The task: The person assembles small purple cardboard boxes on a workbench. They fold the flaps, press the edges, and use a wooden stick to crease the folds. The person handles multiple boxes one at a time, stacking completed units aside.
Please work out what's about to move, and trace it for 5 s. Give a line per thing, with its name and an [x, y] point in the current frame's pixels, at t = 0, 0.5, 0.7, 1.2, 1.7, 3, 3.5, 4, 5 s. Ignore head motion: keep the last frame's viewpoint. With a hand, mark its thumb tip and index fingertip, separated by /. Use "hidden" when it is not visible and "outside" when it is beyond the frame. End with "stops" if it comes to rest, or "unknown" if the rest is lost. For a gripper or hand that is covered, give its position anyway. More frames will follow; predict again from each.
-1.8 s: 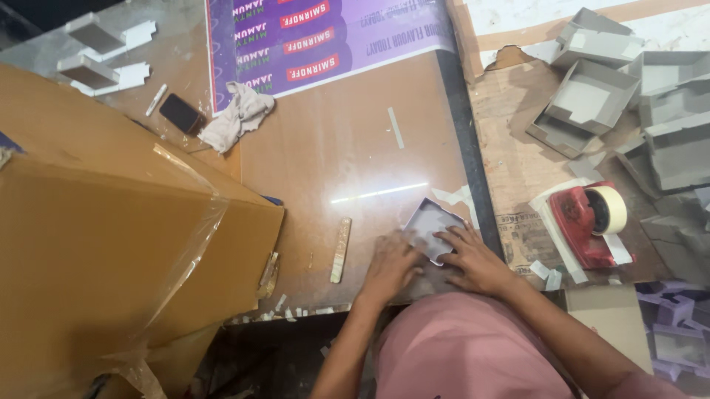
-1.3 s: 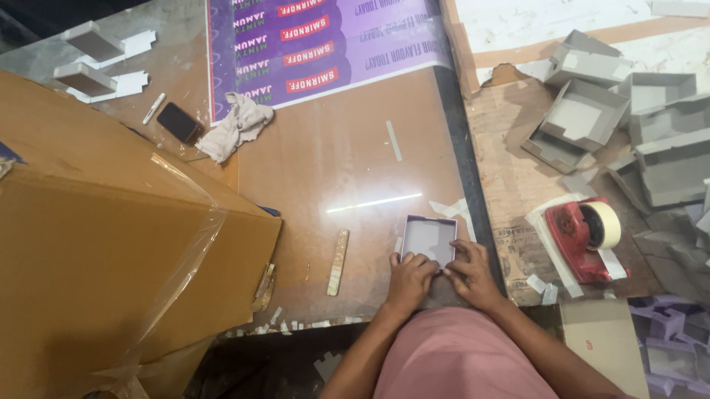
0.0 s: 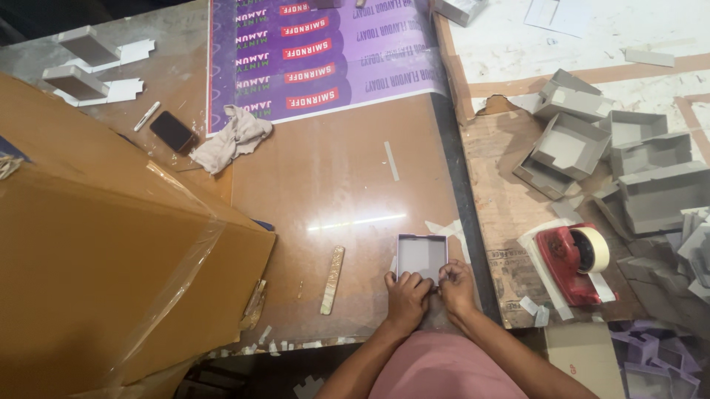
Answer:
small purple cardboard box: [422, 259] [419, 257] [416, 258] [412, 258] [415, 258] [407, 276] [408, 264] [419, 273] [406, 277]
flat wooden stick: [332, 280] [332, 280] [332, 280] [332, 280] [332, 280] [370, 249] [413, 281] [412, 275] [391, 288]
left hand: [429, 289]/[431, 286] [424, 286]/[428, 283] [424, 288]/[427, 284] [421, 288]/[424, 284] [412, 287]/[401, 268] [385, 259]/[374, 232] [416, 284]/[408, 268] [421, 282]/[406, 260] [396, 291]/[399, 266]
right hand: [439, 282]/[440, 276] [438, 278]/[445, 280] [437, 276]/[442, 276] [436, 287]/[434, 277] [440, 287]/[435, 280] [428, 295]/[423, 291] [427, 303]/[419, 279] [427, 297]/[415, 281] [427, 291]/[415, 284]

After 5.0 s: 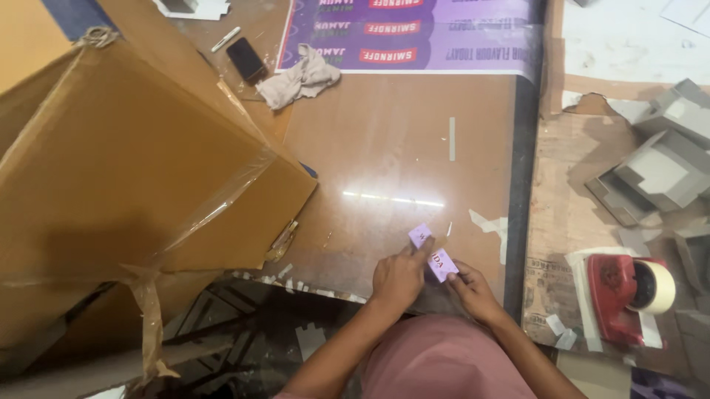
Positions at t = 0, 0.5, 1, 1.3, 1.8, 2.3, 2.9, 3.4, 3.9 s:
flat wooden stick: [417, 258] [425, 270] [406, 251] [411, 239] [418, 228] [382, 202] [438, 250] [430, 224] [414, 242]
left hand: [422, 263]/[432, 239] [417, 262]/[432, 242] [405, 259]/[414, 237] [412, 245]/[419, 224] [415, 236]/[425, 216] [388, 206]/[389, 202] [430, 258]/[444, 238] [427, 231]/[438, 215] [415, 245]/[415, 230]
right hand: [450, 274]/[440, 264] [443, 267]/[436, 270] [433, 274]/[425, 258] [433, 290]/[431, 252] [434, 278]/[430, 249] [435, 281]/[428, 254] [446, 273]/[437, 259] [447, 264]/[437, 253] [439, 278]/[432, 270]

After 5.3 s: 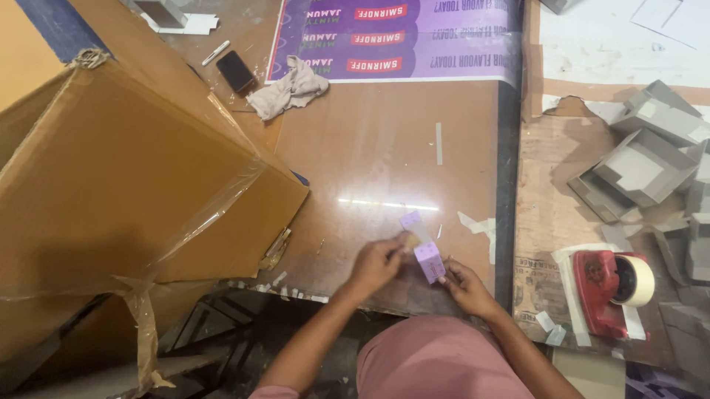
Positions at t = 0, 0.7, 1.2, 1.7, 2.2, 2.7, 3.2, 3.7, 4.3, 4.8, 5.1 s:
small purple cardboard box: [423, 248] [436, 255] [424, 260] [426, 256] [431, 264] [436, 267] [436, 264] [424, 264] [432, 263] [568, 367] outside
flat wooden stick: [402, 246] [415, 237] [401, 275] [403, 247] [399, 237] [399, 246] [413, 239] [422, 265] [365, 282] [403, 268] [389, 253]
left hand: [404, 251]/[408, 235] [415, 245]/[420, 228] [402, 282]/[413, 267] [402, 253]/[407, 242] [417, 241]/[426, 230] [420, 248]/[426, 231] [414, 253]/[419, 235] [440, 275]/[451, 260] [380, 287]/[386, 271] [402, 278]/[407, 261] [388, 264]/[391, 250]
right hand: [438, 278]/[431, 272] [441, 271]/[431, 269] [467, 258]/[487, 239] [418, 288]/[453, 242] [435, 294]/[449, 241] [436, 299]/[451, 246] [434, 298]/[453, 244] [434, 299]/[466, 238] [434, 297]/[468, 247] outside/[616, 387] outside

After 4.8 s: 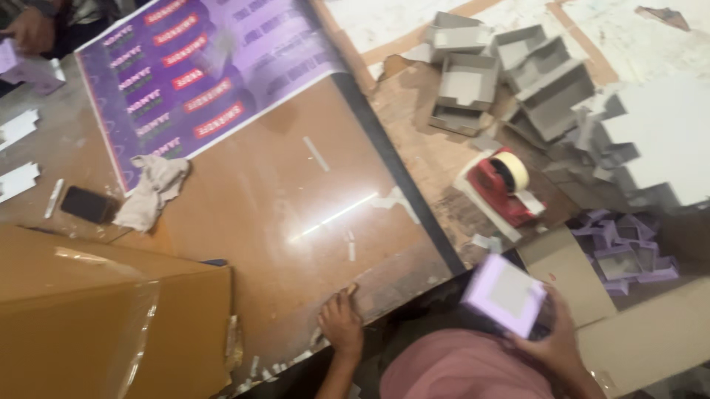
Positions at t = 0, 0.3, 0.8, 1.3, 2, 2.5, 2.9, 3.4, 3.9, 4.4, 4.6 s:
small purple cardboard box: [505, 296] [625, 276] hidden hidden hidden hidden hidden hidden hidden hidden hidden
small purple cardboard box: [222, 50] [222, 50] [222, 50] [349, 256] [367, 260] [353, 257] [369, 257] [370, 263] [361, 254] [366, 261] [364, 262]
flat wooden stick: [343, 298] [324, 293] [336, 307] [339, 325] [365, 276] [306, 255] [378, 278] [341, 254] [344, 267] [367, 273] [376, 273]
left hand: [347, 307]/[342, 289] [328, 303]/[323, 289] [342, 308]/[334, 297] [340, 329]/[330, 318] [364, 284]/[368, 258] [311, 269]/[305, 249] [373, 291]/[377, 266] [338, 267]/[337, 246] [338, 273]/[340, 252] [367, 285]/[368, 263] [368, 279]/[372, 256]
right hand: [509, 338]/[544, 286] [606, 295]/[664, 291] [462, 314]/[454, 296] [353, 292]/[347, 287] [390, 272]/[377, 266] [386, 270]/[375, 268] [387, 282]/[376, 270] [386, 277]/[375, 273] stops

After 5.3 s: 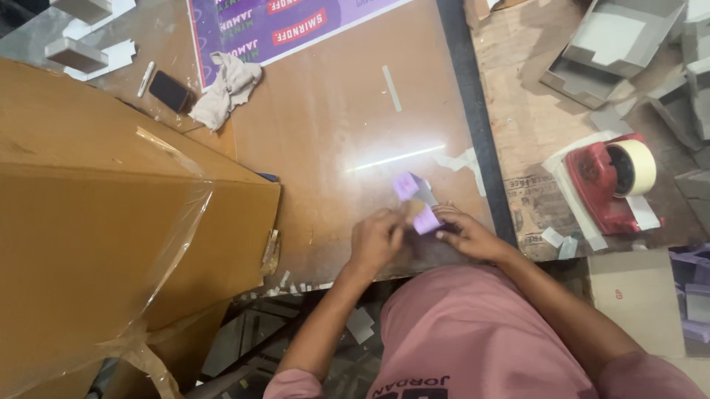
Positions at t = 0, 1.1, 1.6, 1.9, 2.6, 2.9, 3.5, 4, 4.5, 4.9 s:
small purple cardboard box: [417, 204] [419, 208] [413, 206] [415, 206] [414, 207] [413, 203] [408, 203] [416, 213] [434, 210] [434, 209]
flat wooden stick: [405, 213] [380, 189] [377, 188] [376, 197] [397, 243] [392, 185] [407, 220] [383, 235] [398, 213] [395, 213]
left hand: [396, 222]/[404, 204] [376, 194]/[378, 184] [387, 190]/[395, 177] [387, 196]/[394, 182] [395, 243]/[405, 230] [395, 191]/[395, 185] [421, 227]/[428, 223] [382, 233]/[382, 219] [402, 216]/[402, 207] [405, 209]/[399, 201]
right hand: [436, 235]/[425, 221] [449, 191]/[461, 164] [434, 234]/[430, 170] [433, 230]/[434, 169] [430, 232]/[436, 170] [426, 236]/[437, 169] [427, 238]/[434, 169] [427, 229]/[432, 185] [450, 195]/[445, 188] [454, 197]/[445, 184]

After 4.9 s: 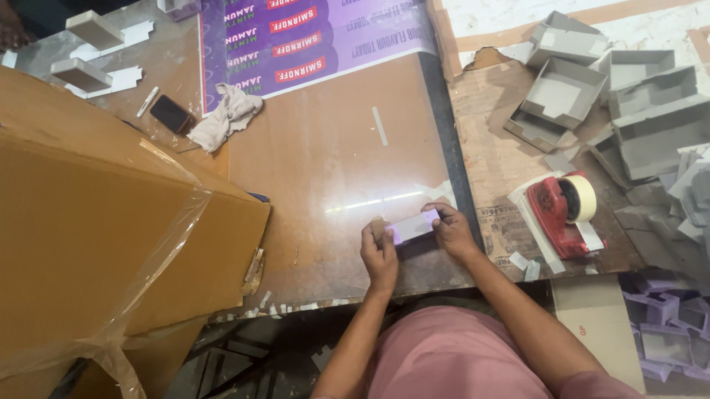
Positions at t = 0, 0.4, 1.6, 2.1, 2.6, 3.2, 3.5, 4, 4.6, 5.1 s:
small purple cardboard box: [414, 229] [415, 228] [409, 233] [414, 226] [411, 226] [413, 229] [414, 230] [428, 242] [412, 237] [416, 240]
flat wooden stick: [378, 232] [386, 235] [382, 252] [388, 246] [387, 245] [384, 243] [386, 243] [373, 231] [400, 254] [404, 250]
left hand: [388, 228]/[382, 221] [399, 231]/[386, 225] [406, 238]/[388, 238] [408, 239]/[390, 241] [405, 238]/[388, 235] [400, 238]/[385, 233] [402, 236]/[387, 233] [379, 229]/[372, 225] [398, 263]/[413, 245] [399, 258]/[416, 242]
right hand: [432, 220]/[425, 210] [433, 226]/[426, 213] [431, 217]/[429, 211] [435, 218]/[445, 219] [429, 235]/[419, 210] [428, 239]/[429, 212] [431, 237]/[433, 213] [440, 230]/[464, 198] [420, 265]/[412, 247] [431, 258]/[422, 240]

